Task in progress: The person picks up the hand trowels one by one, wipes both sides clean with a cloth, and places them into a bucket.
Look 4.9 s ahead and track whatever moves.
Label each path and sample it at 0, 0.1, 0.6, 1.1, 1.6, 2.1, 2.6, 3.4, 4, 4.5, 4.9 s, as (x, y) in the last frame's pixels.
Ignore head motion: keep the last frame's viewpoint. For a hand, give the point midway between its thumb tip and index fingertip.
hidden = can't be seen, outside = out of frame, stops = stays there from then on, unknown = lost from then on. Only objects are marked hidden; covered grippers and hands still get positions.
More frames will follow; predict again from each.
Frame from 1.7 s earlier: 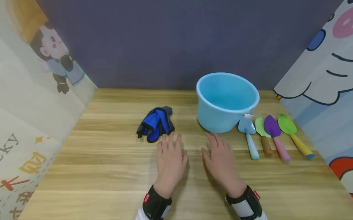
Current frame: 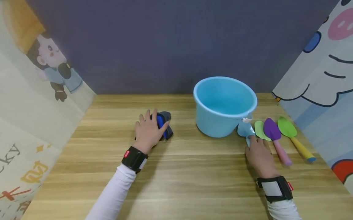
blue and grey cloth: (159, 125) (159, 125) (160, 124) (160, 125) (160, 125) (159, 124) (147, 94) (184, 92) (188, 93) (182, 92) (179, 91)
light blue plastic trowel: (248, 139) (248, 139) (247, 138) (254, 138) (282, 120) (212, 100) (196, 95) (187, 99) (189, 97) (185, 102) (185, 103)
left hand: (163, 116) (165, 116) (167, 120) (166, 121) (166, 121) (164, 120) (145, 93) (186, 99) (193, 102) (184, 99) (181, 96)
right hand: (252, 143) (252, 143) (253, 141) (261, 150) (290, 136) (224, 114) (203, 108) (194, 109) (197, 109) (193, 114) (192, 114)

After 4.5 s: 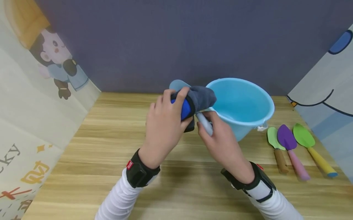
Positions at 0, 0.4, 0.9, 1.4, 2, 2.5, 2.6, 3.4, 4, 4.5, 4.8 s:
blue and grey cloth: (191, 105) (187, 103) (177, 95) (180, 93) (191, 102) (198, 100) (202, 99) (206, 97) (202, 94) (192, 87) (193, 88)
light blue plastic trowel: (193, 108) (193, 109) (193, 107) (196, 103) (196, 108) (199, 103) (202, 103) (200, 106) (197, 107) stops
left hand: (192, 104) (189, 100) (176, 91) (177, 91) (191, 102) (192, 105) (192, 103) (207, 102) (199, 98) (189, 92) (192, 94)
right hand: (201, 120) (201, 120) (201, 121) (204, 117) (203, 118) (206, 114) (207, 113) (207, 115) (204, 119) (202, 121) (203, 122)

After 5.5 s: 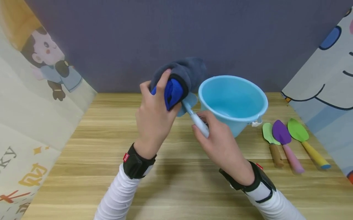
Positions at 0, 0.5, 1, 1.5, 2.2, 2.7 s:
light blue plastic trowel: (188, 107) (192, 107) (223, 98) (230, 107) (231, 111) (232, 115)
right hand: (196, 121) (207, 122) (235, 107) (229, 104) (227, 109) (254, 107)

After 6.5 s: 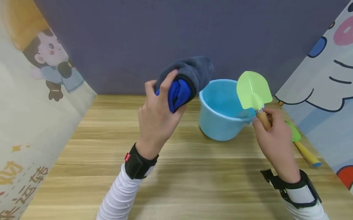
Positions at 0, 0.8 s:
blue and grey cloth: (184, 82) (193, 85)
light green trowel with wooden handle: (258, 104) (220, 90)
left hand: (182, 87) (191, 89)
right hand: (263, 114) (224, 99)

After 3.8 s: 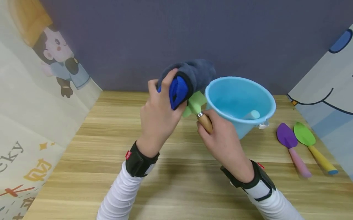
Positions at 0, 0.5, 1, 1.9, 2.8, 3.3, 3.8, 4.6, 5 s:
blue and grey cloth: (185, 82) (178, 78) (186, 82) (207, 98) (202, 95) (196, 91) (187, 85) (174, 77) (169, 74)
light green trowel with wooden handle: (195, 107) (195, 107) (200, 105) (200, 101) (199, 104) (199, 107) (198, 106) (194, 108) (192, 108)
left hand: (181, 85) (177, 83) (184, 87) (205, 102) (199, 98) (192, 94) (183, 88) (170, 81) (165, 78)
right hand: (202, 121) (202, 121) (205, 117) (212, 119) (208, 119) (205, 119) (204, 120) (202, 121) (201, 121)

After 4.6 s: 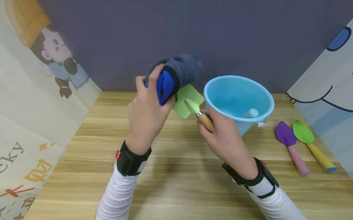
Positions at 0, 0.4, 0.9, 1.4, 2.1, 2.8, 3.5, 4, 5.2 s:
blue and grey cloth: (173, 76) (167, 74) (158, 70) (155, 69) (175, 78) (208, 97) (203, 93) (196, 90) (182, 81)
light green trowel with wooden handle: (192, 107) (191, 107) (192, 106) (194, 105) (198, 103) (202, 98) (200, 101) (200, 105) (197, 108)
left hand: (168, 80) (163, 78) (154, 74) (152, 73) (172, 83) (205, 101) (199, 97) (192, 92) (176, 84)
right hand: (201, 120) (200, 120) (201, 119) (203, 116) (205, 113) (212, 115) (207, 112) (206, 114) (203, 117)

